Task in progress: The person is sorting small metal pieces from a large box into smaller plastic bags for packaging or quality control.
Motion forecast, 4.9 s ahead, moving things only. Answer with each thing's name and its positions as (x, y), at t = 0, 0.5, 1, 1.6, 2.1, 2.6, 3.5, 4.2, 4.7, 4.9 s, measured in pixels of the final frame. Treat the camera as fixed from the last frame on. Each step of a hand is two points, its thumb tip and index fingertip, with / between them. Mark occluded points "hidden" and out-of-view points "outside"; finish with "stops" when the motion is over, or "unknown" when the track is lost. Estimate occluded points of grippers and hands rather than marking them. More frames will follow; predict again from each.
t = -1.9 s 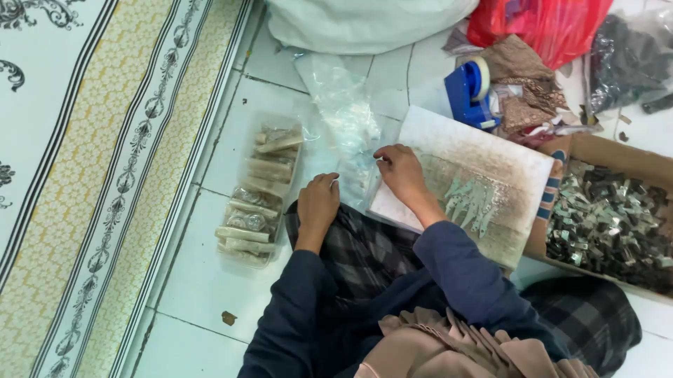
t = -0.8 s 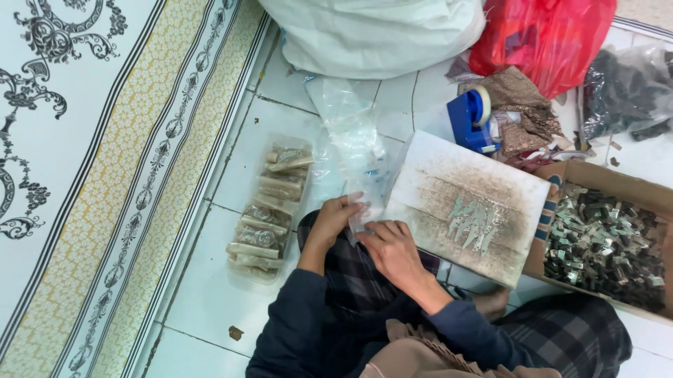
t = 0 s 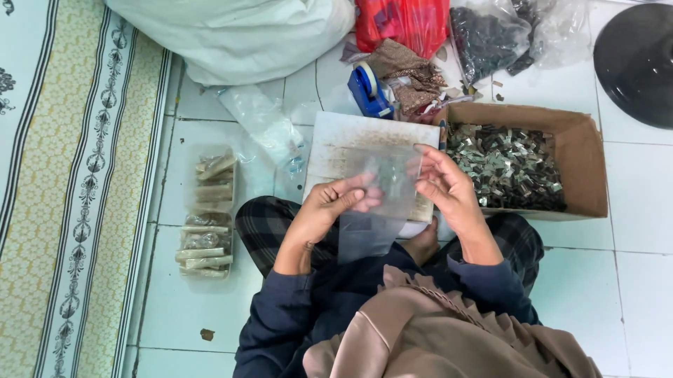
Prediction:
small clear plastic bag: (379, 200) (351, 190) (363, 221) (351, 199) (346, 194) (361, 179) (365, 177) (366, 175) stops
flat tapered metal piece: hidden hidden hidden (408, 188) (406, 190) (378, 179) (366, 171) (365, 170) hidden hidden
left hand: (363, 192)/(371, 175) (306, 169)/(303, 158) (385, 233)/(374, 201) (343, 214)/(342, 188) (342, 214)/(343, 189) (352, 194)/(356, 171) (354, 174)/(361, 154) (353, 174)/(359, 150) (350, 162)/(356, 140) (349, 162)/(359, 145)
right hand: (415, 181)/(419, 144) (384, 225)/(384, 223) (369, 215)/(377, 225) (404, 185)/(410, 183) (403, 188)/(407, 185) (386, 176)/(388, 171) (375, 170)/(377, 154) (379, 169)/(382, 155) (376, 166)/(369, 159) (389, 164)/(378, 155)

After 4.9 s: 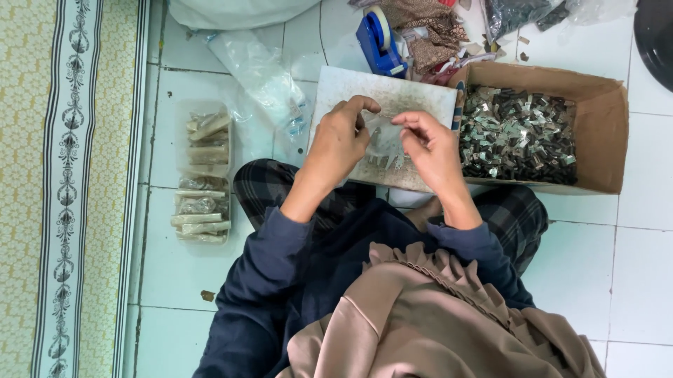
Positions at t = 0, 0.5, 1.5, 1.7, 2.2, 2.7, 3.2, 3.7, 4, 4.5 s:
small clear plastic bag: (379, 140) (369, 123) (380, 131) (390, 116) (383, 124) (380, 112) (374, 121) (383, 121) (372, 133) (373, 119)
flat tapered metal piece: hidden hidden hidden hidden hidden hidden hidden (399, 158) (409, 135) hidden
left hand: (361, 130)/(374, 110) (340, 127)/(357, 111) (358, 142)/(368, 118) (361, 141)/(379, 107) (362, 144)/(376, 113) (360, 136)/(367, 110) (354, 135)/(363, 109) (362, 144)/(374, 111) (357, 147)/(361, 123) (350, 140)/(359, 109)
right hand: (406, 133)/(395, 123) (400, 155)/(406, 153) (406, 127)/(409, 118) (422, 116)/(425, 109) (403, 135)/(406, 128) (407, 106)/(410, 91) (388, 150)/(399, 147) (394, 150)/(399, 143) (411, 127)/(419, 108) (395, 121)/(400, 111)

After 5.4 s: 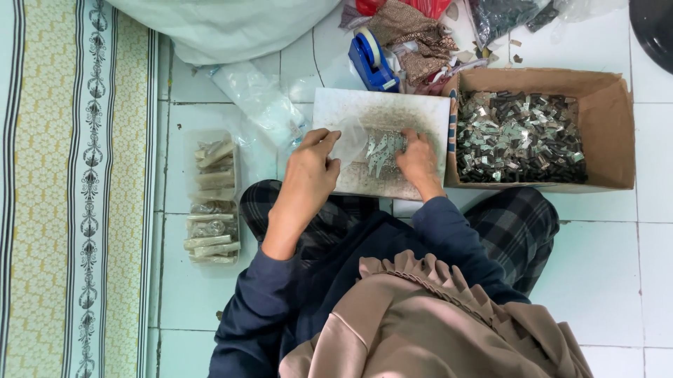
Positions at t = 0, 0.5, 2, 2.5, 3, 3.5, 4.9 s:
small clear plastic bag: (349, 140) (359, 149) (361, 154) (363, 159) (369, 155) (366, 154) (364, 151)
left hand: (333, 159)/(338, 133) (343, 174)/(351, 141) (345, 171)/(351, 143) (349, 174)/(353, 147) (349, 177)/(355, 141) (346, 173)/(353, 140) (343, 164)/(350, 131)
right hand: (399, 153)/(403, 132) (403, 140)/(408, 132) (393, 153)/(394, 135) (409, 136)/(419, 128) (391, 134)/(390, 128) (391, 145)/(387, 138) (385, 125)/(384, 118)

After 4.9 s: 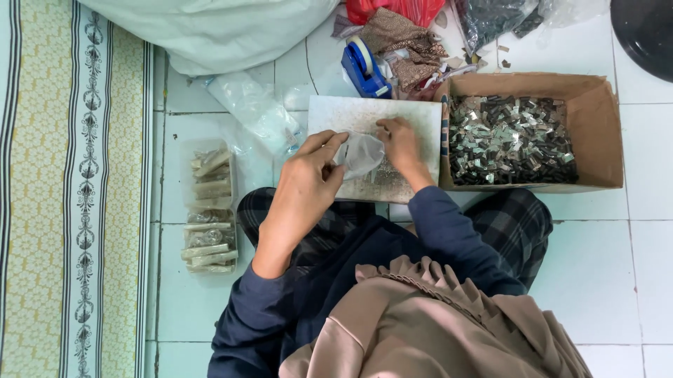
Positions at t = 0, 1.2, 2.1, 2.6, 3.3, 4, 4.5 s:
small clear plastic bag: (359, 154) (351, 147) (355, 140) (351, 150) (343, 141) (353, 142) (354, 101)
left hand: (338, 168)/(345, 135) (332, 151)/(344, 122) (333, 153)/(348, 119) (332, 152)/(345, 121) (326, 148)/(340, 115) (335, 145)/(354, 118) (312, 107)/(315, 75)
right hand: (379, 130)/(379, 123) (391, 114)/(391, 107) (396, 152)/(399, 145) (380, 122)/(379, 114) (370, 169)/(372, 164) (377, 149)/(358, 106) (368, 101)/(363, 103)

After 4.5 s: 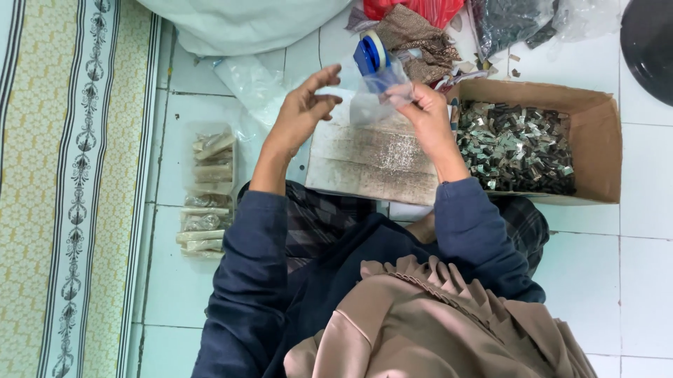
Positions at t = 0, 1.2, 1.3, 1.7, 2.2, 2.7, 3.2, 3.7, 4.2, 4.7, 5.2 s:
small clear plastic bag: (376, 97) (382, 172) (383, 173) (385, 176) (384, 175) (385, 173) (385, 169) (386, 168) (386, 167) (386, 163) (389, 157)
left hand: (333, 100)/(338, 67) (362, 191)/(355, 170) (359, 188)/(351, 166) (376, 212)/(387, 175) (368, 204)/(384, 180) (373, 189)/(375, 183) (372, 185)/(380, 181) (373, 185)/(371, 180) (368, 174)/(373, 170) (377, 176)/(374, 169) (378, 162)/(373, 156)
right hand: (391, 98)/(386, 100) (401, 181)/(403, 168) (403, 181)/(407, 171) (406, 186)/(401, 173) (383, 211)/(386, 184) (396, 187)/(397, 176) (402, 178)/(400, 175) (397, 186)/(400, 177) (401, 179)/(401, 173) (397, 177)/(401, 170) (399, 161)/(409, 161)

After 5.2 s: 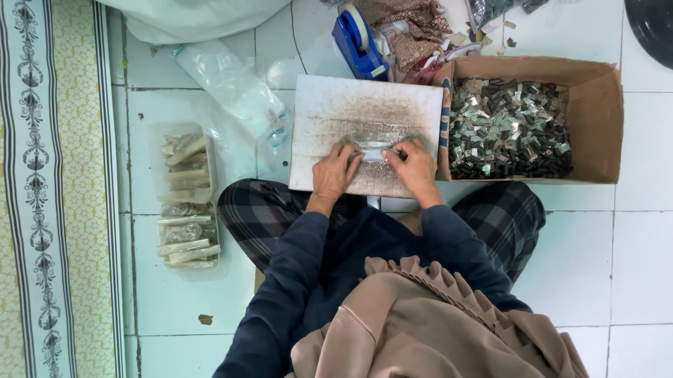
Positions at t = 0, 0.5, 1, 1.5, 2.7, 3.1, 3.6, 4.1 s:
strip of clear tape: hidden hidden hidden (380, 54) (390, 63) (410, 67) (384, 140) (376, 144)
right hand: (384, 154)/(395, 152) (400, 88)/(402, 85) (373, 66)/(379, 64) (385, 55)/(387, 60) (396, 68)/(400, 74) (407, 61)/(408, 58) (388, 139)/(386, 140) (380, 147)/(392, 126)

